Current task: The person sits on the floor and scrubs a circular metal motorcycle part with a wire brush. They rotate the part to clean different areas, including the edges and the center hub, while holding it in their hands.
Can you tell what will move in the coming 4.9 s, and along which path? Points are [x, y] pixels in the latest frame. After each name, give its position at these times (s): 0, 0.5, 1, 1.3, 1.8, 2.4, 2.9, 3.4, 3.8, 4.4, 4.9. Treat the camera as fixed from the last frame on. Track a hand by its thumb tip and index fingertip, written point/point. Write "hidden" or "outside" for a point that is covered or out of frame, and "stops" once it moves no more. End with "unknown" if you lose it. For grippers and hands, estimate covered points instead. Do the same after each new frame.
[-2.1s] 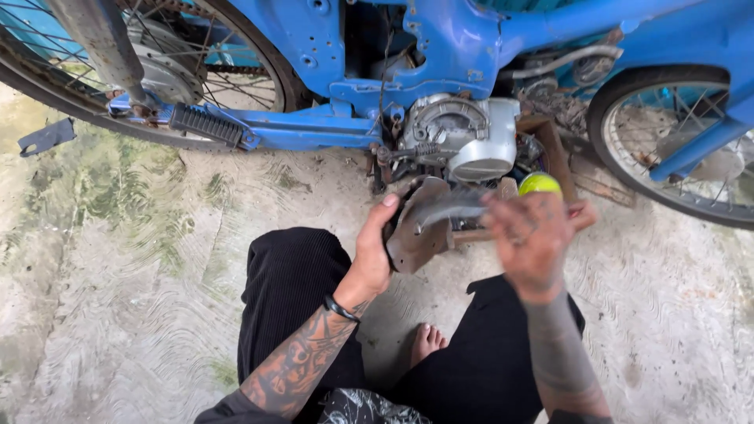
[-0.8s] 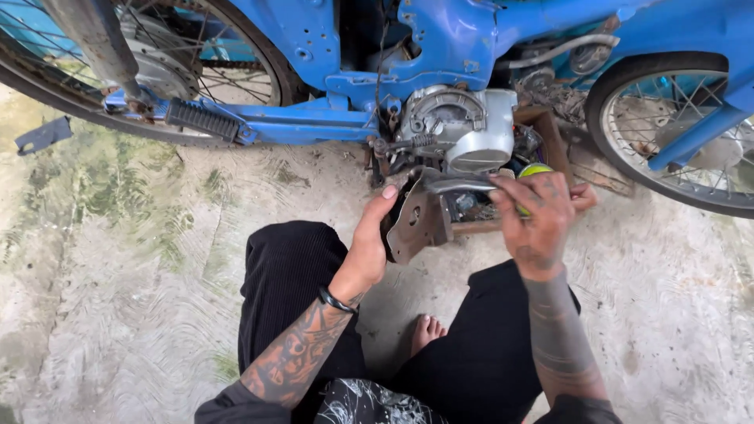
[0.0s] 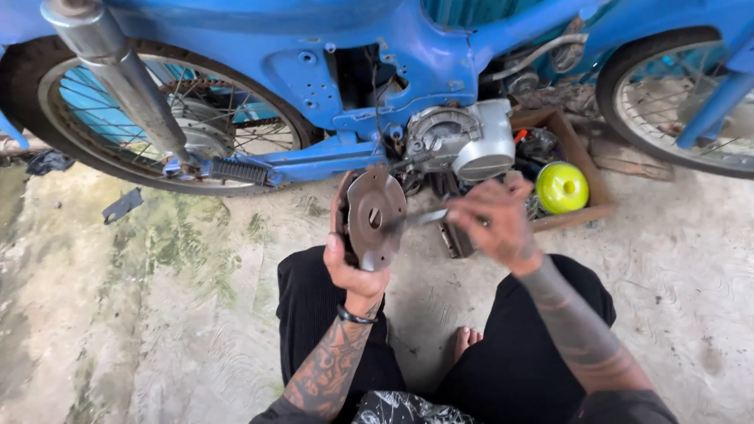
round rusty metal clutch part: [371, 218] [363, 217] [359, 217] [361, 216] [354, 218] [368, 229] [380, 229] [384, 228] [390, 230] [404, 236] [421, 240]
wire brush with red handle: [438, 216] [424, 235] [421, 246] [418, 246] [419, 242] [433, 237] [431, 244] [432, 238] [459, 209] [470, 201] [453, 223]
left hand: [332, 235]/[349, 173] [310, 238]/[345, 219] [309, 240]/[338, 228] [312, 239]/[334, 213] [311, 234]/[324, 204] [324, 240]/[347, 184] [335, 229]/[364, 186] [337, 226]/[362, 194] [345, 221]/[376, 195] [361, 214]/[396, 192] [387, 212]/[417, 206]
right hand: [445, 214]/[446, 208] [428, 234]/[429, 233] [427, 248]/[421, 237] [422, 247]/[417, 238] [423, 242]/[419, 232] [436, 237]/[431, 224] [432, 247]/[429, 236] [439, 239]/[431, 227] [462, 214]/[459, 204] [474, 206]/[472, 192] [486, 213]/[467, 197]

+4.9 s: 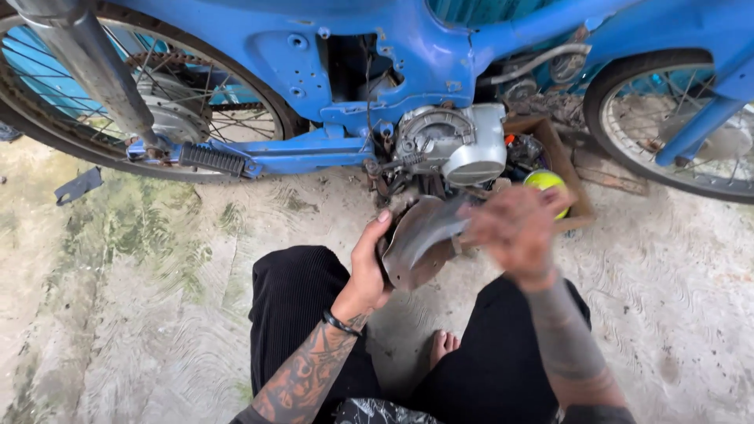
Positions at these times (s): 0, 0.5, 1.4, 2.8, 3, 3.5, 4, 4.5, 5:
round rusty metal clutch part: [418, 241] [418, 245] [388, 230] [362, 229] [350, 221] [365, 223] [377, 226] [378, 227] [372, 206]
wire brush with red handle: [452, 225] [443, 242] [442, 223] [438, 222] [421, 253] [430, 242] [430, 241] [443, 220] [490, 166]
left hand: [384, 210]/[416, 205] [395, 210]/[429, 208] [348, 211]/[380, 189] [313, 244]/[351, 187] [296, 223]/[325, 178] [312, 231]/[333, 197] [326, 222]/[357, 193] [337, 214]/[364, 182] [313, 198]/[337, 186]
right hand: [488, 217]/[469, 200] [447, 249]/[444, 232] [447, 225]/[445, 214] [444, 225]/[443, 216] [423, 257]/[419, 244] [428, 248]/[426, 234] [442, 241]/[433, 229] [451, 222]/[447, 206] [486, 165]/[491, 166]

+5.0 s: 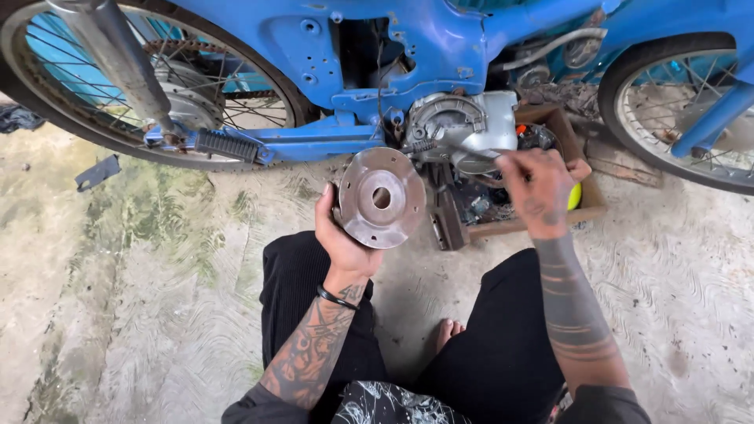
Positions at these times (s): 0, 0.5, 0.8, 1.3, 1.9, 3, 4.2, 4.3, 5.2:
round rusty metal clutch part: [381, 198] [420, 211] [456, 241] [478, 216] [473, 212] [480, 206] [470, 223] [469, 224] [411, 202]
wire brush with red handle: [497, 159] [476, 161] [532, 179] [532, 179] [541, 171] [547, 162] [530, 171] [532, 172] [494, 209]
left hand: [324, 190]/[347, 179] [359, 201]/[381, 199] [390, 216]/[416, 221] [430, 205]/[451, 199] [501, 263]/[469, 197] [520, 284]/[508, 232] [489, 256]/[477, 192] [489, 266]/[479, 192] [379, 218]/[404, 182]
right hand: [493, 158]/[498, 159] [478, 212]/[467, 175] [518, 246]/[507, 197] [529, 206]/[516, 189] [519, 210]/[519, 180] [524, 204]/[524, 178] [496, 227]/[511, 189] [497, 229]/[514, 189] [503, 227]/[486, 223]

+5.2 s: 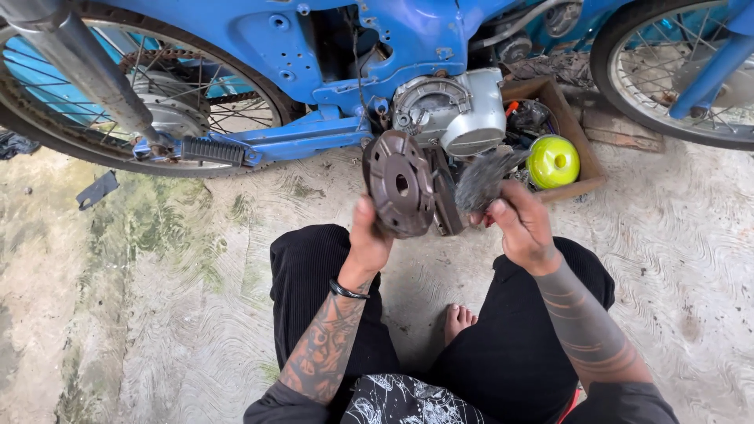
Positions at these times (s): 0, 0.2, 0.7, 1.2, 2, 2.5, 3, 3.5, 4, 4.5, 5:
round rusty metal clutch part: [398, 185] [402, 188] [393, 190] [412, 198] [418, 199] [419, 200] [415, 200] [417, 203] [412, 197] [419, 206] [424, 210]
wire brush with red handle: [483, 185] [471, 177] [486, 154] [437, 232] [442, 222] [465, 197] [515, 147] [468, 203] [496, 177] [457, 199] [471, 185]
left hand: [365, 204]/[390, 165] [346, 192]/[386, 167] [343, 196]/[377, 162] [369, 192]/[416, 173] [375, 194]/[410, 182] [369, 195]/[410, 179] [360, 199]/[399, 179] [368, 199]/[408, 183] [364, 201]/[395, 182] [374, 197]/[410, 177] [380, 193]/[424, 176]
right hand: [493, 203]/[477, 200] [487, 189]/[474, 185] [507, 160]/[495, 149] [444, 235]/[437, 210] [451, 228]/[450, 212] [475, 198]/[469, 186] [525, 147]/[528, 136] [479, 199]/[482, 192] [494, 179]/[496, 166] [465, 202]/[469, 188] [477, 187]/[483, 174]

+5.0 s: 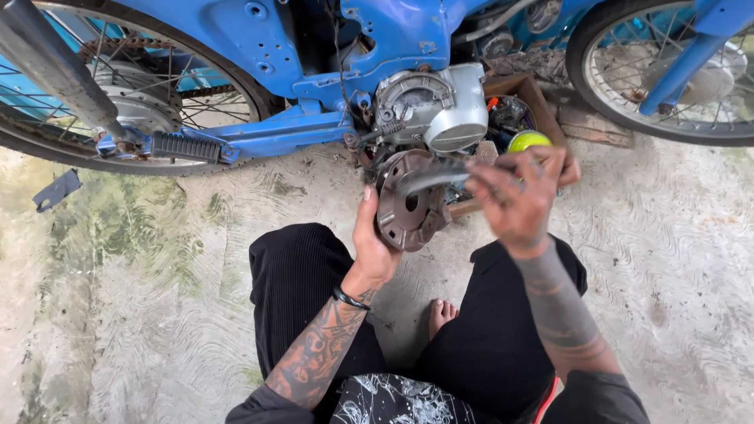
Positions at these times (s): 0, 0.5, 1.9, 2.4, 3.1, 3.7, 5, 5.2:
round rusty metal clutch part: [410, 201] [402, 195] [394, 190] [398, 192] [394, 195] stops
wire brush with red handle: [457, 175] [461, 172] [462, 168] [464, 170] [452, 185] [452, 187] [459, 180] [448, 196]
left hand: [365, 185]/[409, 167] [354, 189]/[391, 166] [358, 203]/[388, 172] [363, 211]/[389, 177] [370, 205]/[384, 143] [371, 204]/[385, 143] [370, 209]/[394, 158] [363, 206]/[391, 154]
right hand: [463, 178]/[468, 165] [463, 174]/[467, 162] [467, 170]/[473, 159] [467, 169]/[472, 159] [457, 184]/[458, 172] [457, 187]/[456, 175] [463, 184]/[464, 169] [448, 196]/[452, 181]

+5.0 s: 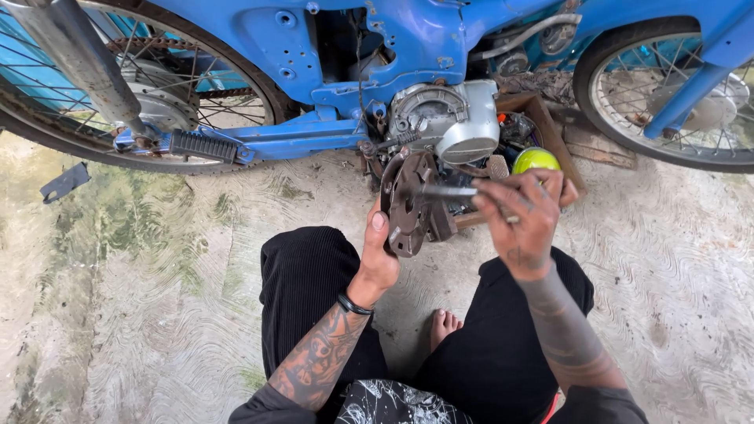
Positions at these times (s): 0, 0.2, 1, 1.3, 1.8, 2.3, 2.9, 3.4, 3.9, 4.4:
wire brush with red handle: [469, 192] [458, 207] [465, 190] [503, 157] [490, 163] [475, 182] [466, 187] [453, 201] [451, 200] [490, 173]
left hand: [381, 216]/[406, 168] [375, 213]/[404, 164] [385, 211]/[415, 188] [351, 186]/[393, 168] [359, 183]/[398, 168] [383, 186]/[413, 172] [387, 191]/[415, 175] [383, 196]/[413, 179] [385, 195]/[415, 178] [379, 190]/[407, 170]
right hand: [473, 196]/[474, 182] [458, 207]/[462, 193] [471, 189]/[474, 179] [516, 165]/[516, 159] [507, 166]/[507, 159] [479, 181]/[480, 170] [468, 191]/[475, 171] [460, 203]/[465, 185] [455, 207]/[462, 191] [493, 181]/[493, 168]

